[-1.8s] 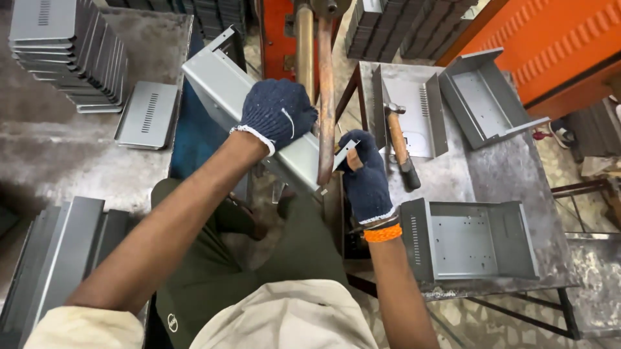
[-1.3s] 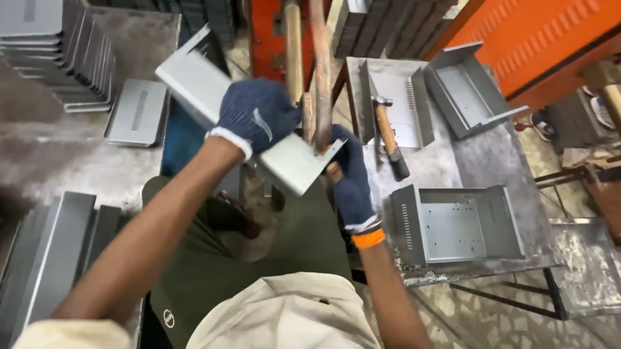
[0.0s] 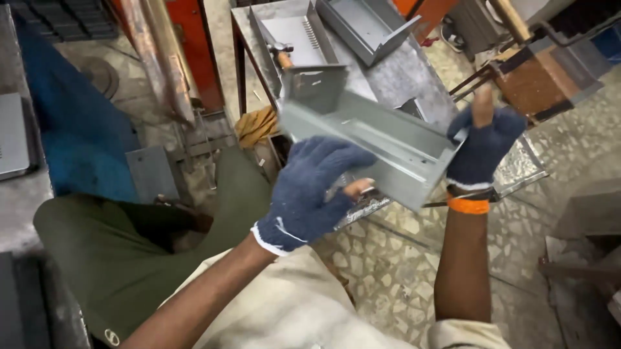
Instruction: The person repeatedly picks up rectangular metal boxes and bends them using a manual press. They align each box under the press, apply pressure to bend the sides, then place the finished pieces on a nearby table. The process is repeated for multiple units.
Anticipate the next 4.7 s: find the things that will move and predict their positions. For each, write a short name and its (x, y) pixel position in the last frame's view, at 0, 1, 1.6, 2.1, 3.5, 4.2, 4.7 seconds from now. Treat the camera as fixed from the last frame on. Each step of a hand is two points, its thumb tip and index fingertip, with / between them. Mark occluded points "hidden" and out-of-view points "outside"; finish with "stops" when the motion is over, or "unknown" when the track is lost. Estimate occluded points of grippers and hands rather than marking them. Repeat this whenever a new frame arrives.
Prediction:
gray sheet-metal box: hidden outside (66, 123) (90, 141) (216, 92) (220, 88) (194, 48)
vented metal end plate: (10, 134) (10, 134) (5, 144) outside (183, 163) (173, 138) (152, 106)
left hand: (370, 186)/(368, 160) outside (43, 154)/outside outside (139, 163)/(177, 167) (138, 128)/(160, 134) (206, 163)/(120, 92)
right hand: (486, 89)/(454, 128) outside (109, 159)/(134, 128) (121, 171)/(148, 140) (225, 134)/(241, 128) (230, 145)/(229, 136) (213, 103)/(215, 97)

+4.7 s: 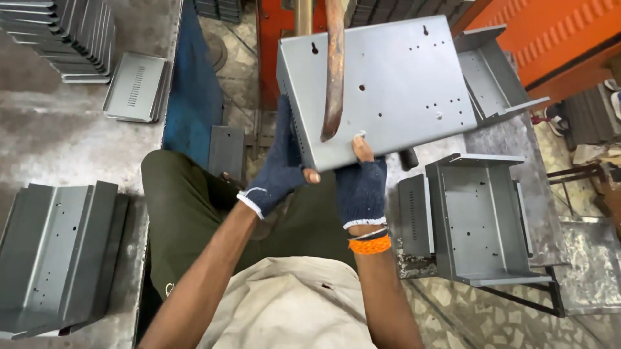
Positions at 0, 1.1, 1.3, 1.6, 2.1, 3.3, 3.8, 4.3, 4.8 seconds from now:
gray sheet-metal box: (376, 92) (376, 76) (365, 94) (371, 81) (371, 83) (371, 87) (373, 78) (359, 61) (348, 67)
vented metal end plate: (293, 111) (293, 107) (309, 161) (345, 161) (346, 161) (342, 168) (349, 161) (360, 148) (335, 152)
left hand: (329, 181)/(287, 97) (322, 162)/(275, 93) (264, 120)/(261, 92) (291, 121)/(304, 96) (298, 119)/(311, 109) (293, 125)/(308, 117) (303, 122)/(313, 112) (331, 139)/(311, 106) (293, 143)/(270, 98)
right hand: (358, 135)/(359, 129) (360, 121)/(365, 111) (379, 141)/(386, 129) (408, 122)/(407, 115) (408, 123)/(405, 117) (407, 135)/(398, 122) (401, 111)/(407, 100) (416, 94)/(407, 94) (395, 109)/(387, 100)

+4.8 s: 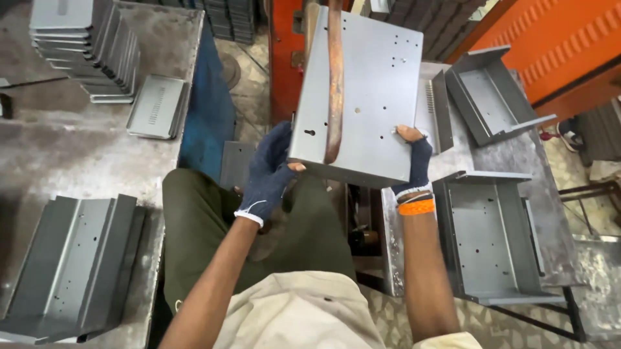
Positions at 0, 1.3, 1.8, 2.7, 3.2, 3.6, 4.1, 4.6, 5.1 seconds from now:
gray sheet-metal box: (359, 95) (360, 122) (345, 127) (335, 152) (331, 159) (331, 157) (332, 158) (346, 127) (373, 167)
vented metal end plate: (347, 175) (313, 171) (307, 181) (304, 198) (306, 202) (304, 201) (307, 201) (302, 168) (311, 163)
wooden-handled ball-peen hammer: hidden (410, 127) (404, 126) (338, 235) (364, 237) (371, 231) (376, 210) (401, 129) (395, 127)
left hand: (307, 168)/(285, 125) (326, 163)/(306, 134) (315, 180)/(294, 164) (324, 190)/(297, 178) (323, 187)/(299, 174) (316, 187)/(295, 172) (310, 180)/(295, 167) (314, 160)/(271, 122) (323, 156)/(313, 118)
right hand: (405, 133)/(398, 124) (374, 152)/(366, 144) (396, 140)/(412, 136) (338, 231)/(341, 216) (379, 220)/(357, 236) (367, 211)/(357, 233) (372, 198)/(368, 205) (388, 148)/(404, 131) (361, 138)/(375, 159)

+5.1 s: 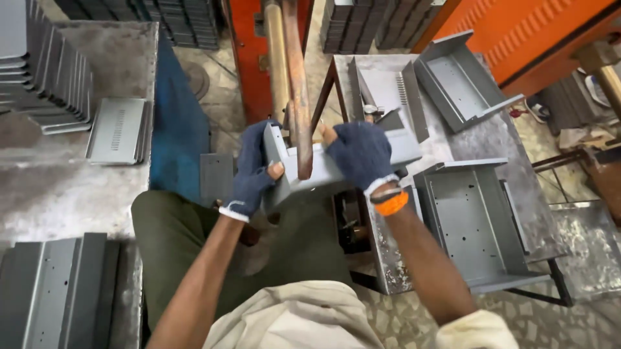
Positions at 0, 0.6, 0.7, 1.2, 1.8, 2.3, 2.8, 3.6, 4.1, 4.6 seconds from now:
gray sheet-metal box: (340, 160) (355, 144) (357, 145) (355, 146) (357, 145) (355, 152) (347, 127) (293, 199) (278, 208) (210, 134)
vented metal end plate: (275, 165) (277, 163) (278, 163) (277, 165) (278, 167) (278, 175) (271, 149) (245, 214) (308, 210) (304, 171)
left hand: (285, 156)/(269, 118) (292, 172)/(275, 123) (291, 174)/(274, 123) (289, 173)/(273, 126) (290, 177)/(274, 130) (288, 187)/(274, 141) (284, 159)/(266, 115) (163, 184)/(215, 168) (243, 172)/(231, 207) (261, 117)/(245, 121)
right hand: (323, 131)/(341, 151) (327, 125)/(342, 132) (327, 124)/(344, 132) (323, 127)/(342, 135) (325, 125)/(342, 132) (331, 143)/(339, 146) (321, 110)/(330, 115) (311, 155)/(332, 194) (401, 174)/(361, 145) (295, 187)/(306, 136)

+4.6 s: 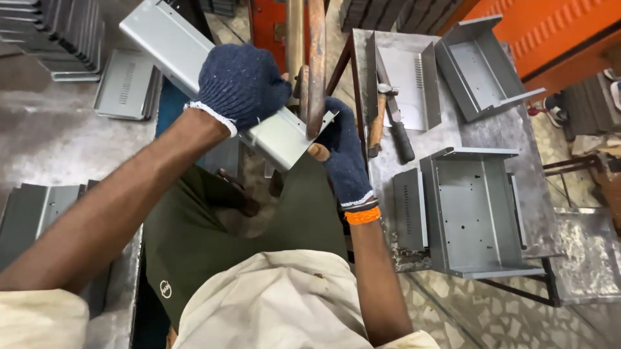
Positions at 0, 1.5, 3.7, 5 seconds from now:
gray sheet-metal box: (228, 87) (231, 84) (509, 219) (509, 219)
gray sheet-metal box: (41, 218) (41, 218) (41, 218) (124, 51)
vented metal end plate: (315, 139) (314, 121) hidden hidden
vented metal end plate: (125, 83) (125, 83) (125, 83) (108, 69)
right hand: (306, 149)/(322, 103) (322, 108)/(320, 92) (265, 211)/(265, 189) (180, 113)/(199, 85)

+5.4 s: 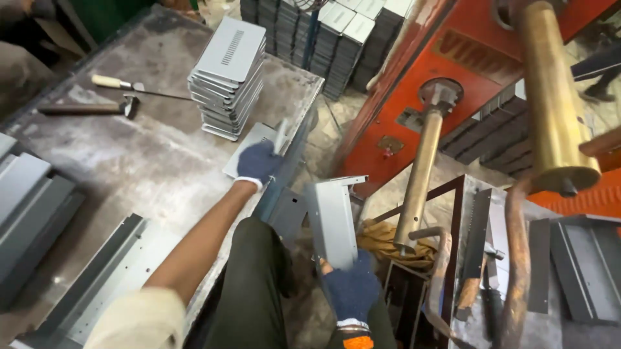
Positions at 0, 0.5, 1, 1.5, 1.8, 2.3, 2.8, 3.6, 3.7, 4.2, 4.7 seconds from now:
gray sheet-metal box: (335, 223) (546, 333) outside outside outside outside outside outside outside outside (565, 348)
vented metal end plate: (279, 139) (240, 249) (322, 272) (356, 293) (372, 298) (393, 282) (406, 245) (408, 247) (408, 249) (399, 324) (443, 335)
left hand: (273, 159)/(269, 156) (228, 282)/(248, 267) (331, 311)/(347, 328) (366, 299)/(373, 315) (401, 314)/(396, 310) outside/(418, 317) outside/(425, 262) outside/(424, 259) outside/(422, 261) (424, 309)/(430, 274) (462, 340)/(479, 330)
right hand: (325, 262)/(354, 253) outside outside outside outside outside (529, 346)/(533, 342) (518, 346)/(516, 339) outside/(518, 342) outside outside/(547, 336)

